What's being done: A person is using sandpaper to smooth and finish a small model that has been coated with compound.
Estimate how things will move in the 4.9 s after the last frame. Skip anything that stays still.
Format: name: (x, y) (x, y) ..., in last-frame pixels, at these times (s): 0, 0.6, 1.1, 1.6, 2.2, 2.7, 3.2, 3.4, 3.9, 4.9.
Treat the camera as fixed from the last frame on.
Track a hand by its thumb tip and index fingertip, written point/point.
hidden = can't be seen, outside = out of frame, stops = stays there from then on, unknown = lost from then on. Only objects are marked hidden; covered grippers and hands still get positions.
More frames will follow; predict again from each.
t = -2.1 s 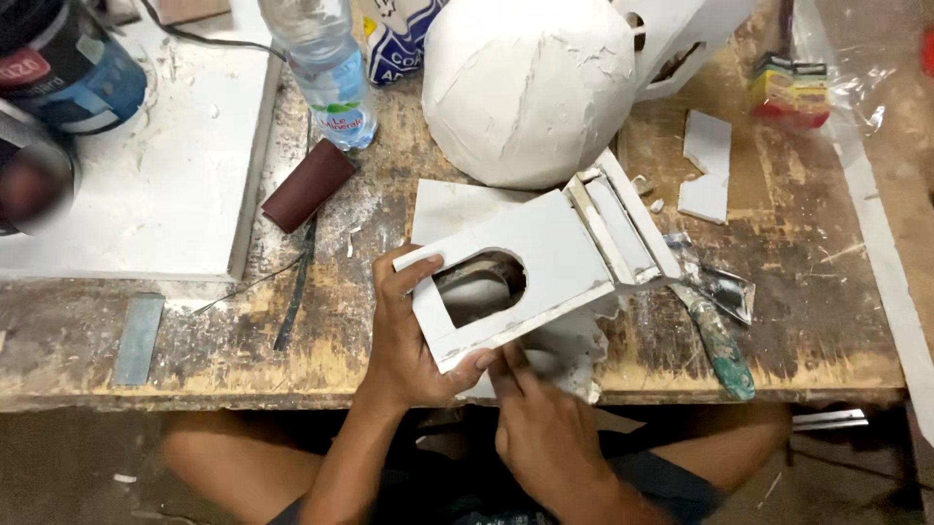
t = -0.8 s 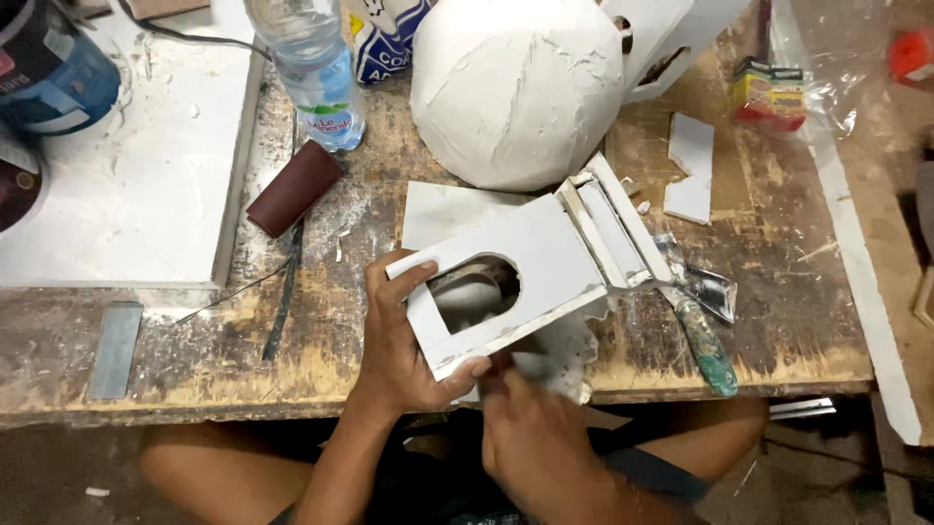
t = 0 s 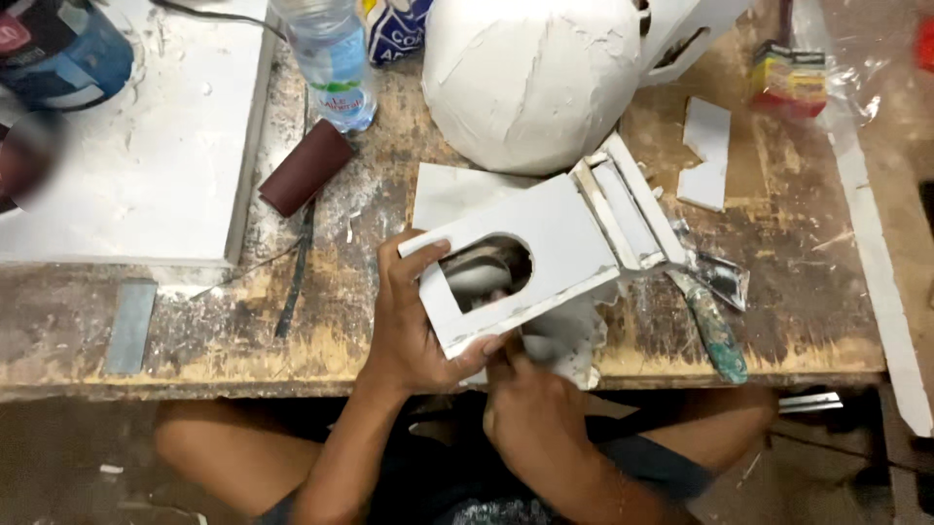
white model tower with arched windows: (533, 254) (535, 261) (538, 257) (530, 259) (531, 264) (532, 255) (508, 249) (554, 237) (634, 193) (625, 183)
worn folded piece of dark sandpaper: hidden hidden hidden (620, 346) (590, 265) (772, 319) (789, 300) (794, 290) (823, 251) (823, 251)
left hand: (498, 350)/(446, 257) (496, 341)/(442, 249) (491, 343)/(439, 249) (482, 364)/(393, 234) (487, 359)/(415, 243) (473, 316)/(400, 215) (411, 310)/(375, 232) (480, 327)/(444, 255) (534, 293)/(568, 239) (538, 298)/(474, 247)
right hand: (500, 394)/(499, 371) (520, 411)/(511, 336) (507, 420)/(479, 350) (626, 387)/(631, 333) (584, 353)/(581, 294) (771, 352)/(769, 314) (780, 320)/(799, 303) (764, 281)/(858, 260) (679, 269)/(720, 152) (698, 233)/(677, 175)

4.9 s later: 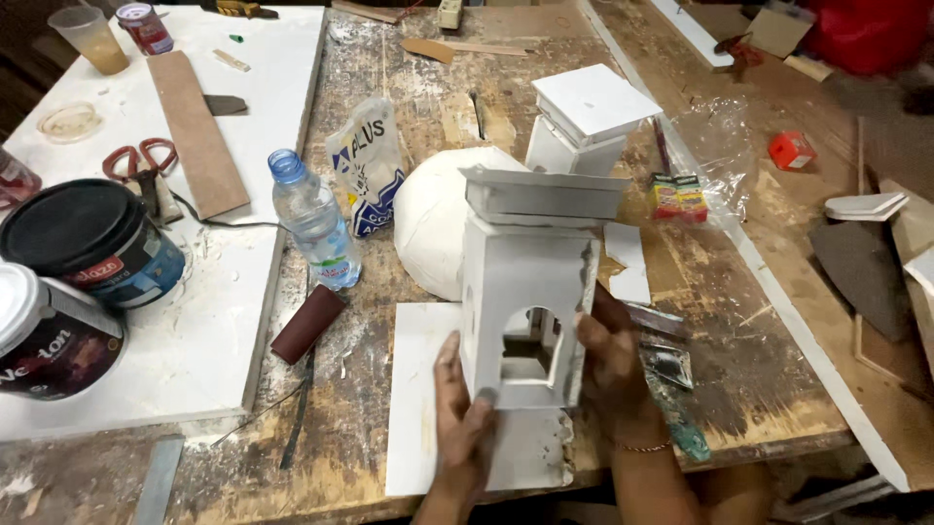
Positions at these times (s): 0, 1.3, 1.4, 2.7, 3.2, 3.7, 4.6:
white model tower with arched windows: (531, 289) (492, 317) stops
worn folded piece of dark sandpaper: (654, 318) (647, 295) (680, 285) (536, 335) (528, 339) stops
left hand: (484, 385)/(441, 355) (445, 313)/(417, 287) (454, 317)/(412, 287) (450, 320)/(411, 288) (451, 325)/(414, 295) (457, 327)/(419, 295) (452, 319)/(413, 290)
right hand: (575, 317)/(558, 279) (672, 321)/(660, 302) (689, 306)/(678, 296) (558, 392)/(532, 340) (564, 391)/(528, 343) (564, 407)/(529, 347) (567, 408)/(535, 350)

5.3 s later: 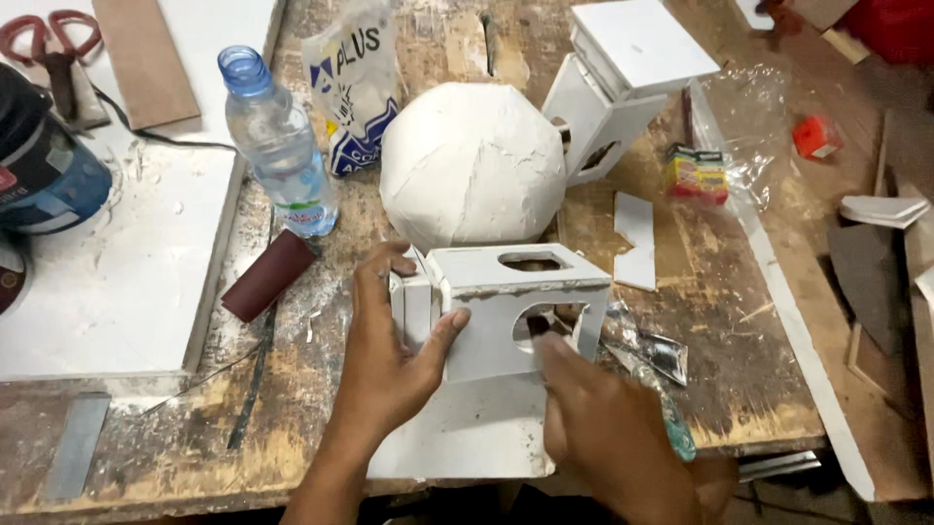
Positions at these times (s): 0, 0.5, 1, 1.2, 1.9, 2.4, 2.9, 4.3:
right hand: (566, 398)/(546, 358) (565, 399)/(538, 348) (562, 413)/(534, 341) (567, 403)/(541, 350) (564, 392)/(543, 363) (553, 416)/(542, 336) (548, 418)/(533, 338) (561, 412)/(531, 348)

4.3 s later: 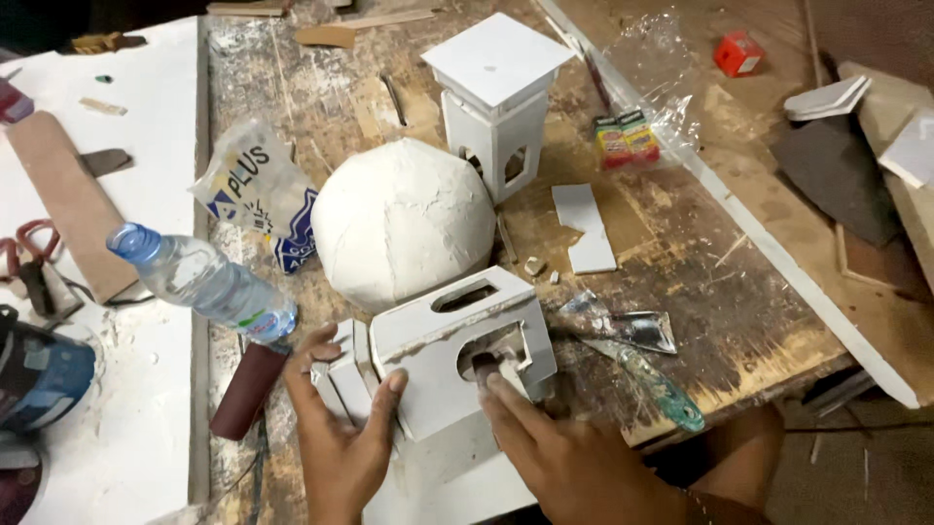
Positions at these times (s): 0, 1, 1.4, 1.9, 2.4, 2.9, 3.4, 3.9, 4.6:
white model tower with arched windows: (441, 354) (440, 348) (440, 348) (441, 360) (441, 369) (434, 359) (438, 377) (428, 411) (434, 410)
worn folded piece of dark sandpaper: (487, 366) (495, 349) (495, 354) (504, 364) (509, 386) (714, 333) (564, 411) (564, 390) (566, 334)
left hand: (389, 368)/(336, 349) (391, 379)/(340, 359) (393, 382)/(340, 363) (395, 393)/(340, 373) (389, 376)/(337, 353) (384, 370)/(332, 347) outside/(300, 345) (383, 477)/(282, 354) (342, 371)/(363, 348)
right hand: (535, 427)/(487, 375) (537, 427)/(496, 375) (527, 429)/(490, 382) (547, 417)/(516, 397) (578, 457)/(518, 383) (751, 353)/(742, 330) (598, 381)/(574, 392) (605, 362)/(574, 360) (603, 320)/(568, 322)

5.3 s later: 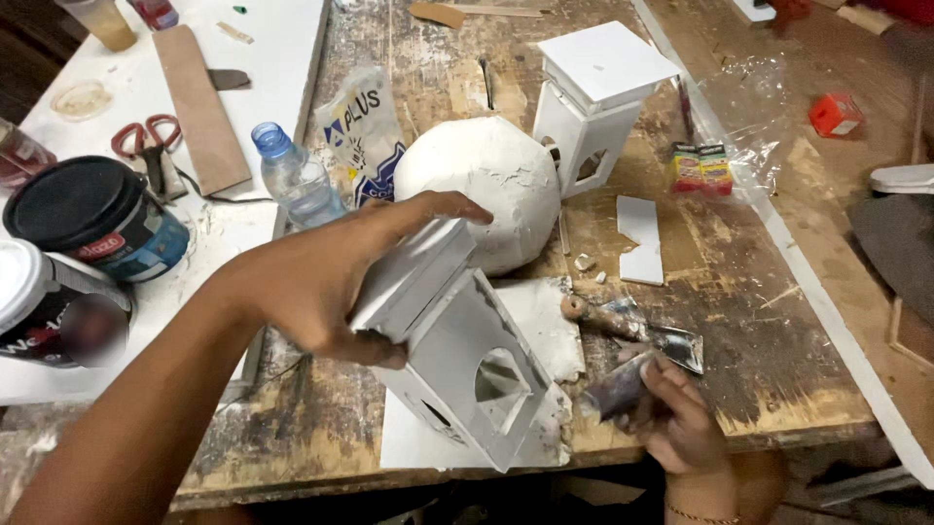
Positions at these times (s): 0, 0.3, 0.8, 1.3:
white model tower with arched windows: (455, 343) (440, 333) (446, 309) (486, 298)
worn folded piece of dark sandpaper: (622, 386) (615, 394) (599, 343) (584, 339)
left hand: (402, 360)/(474, 215) (405, 329)/(474, 207) (483, 252)/(475, 190) (512, 188)/(497, 182)
right hand: (646, 371)/(624, 362) (630, 404)/(642, 387) (599, 358)/(590, 325) (581, 355)/(573, 310)

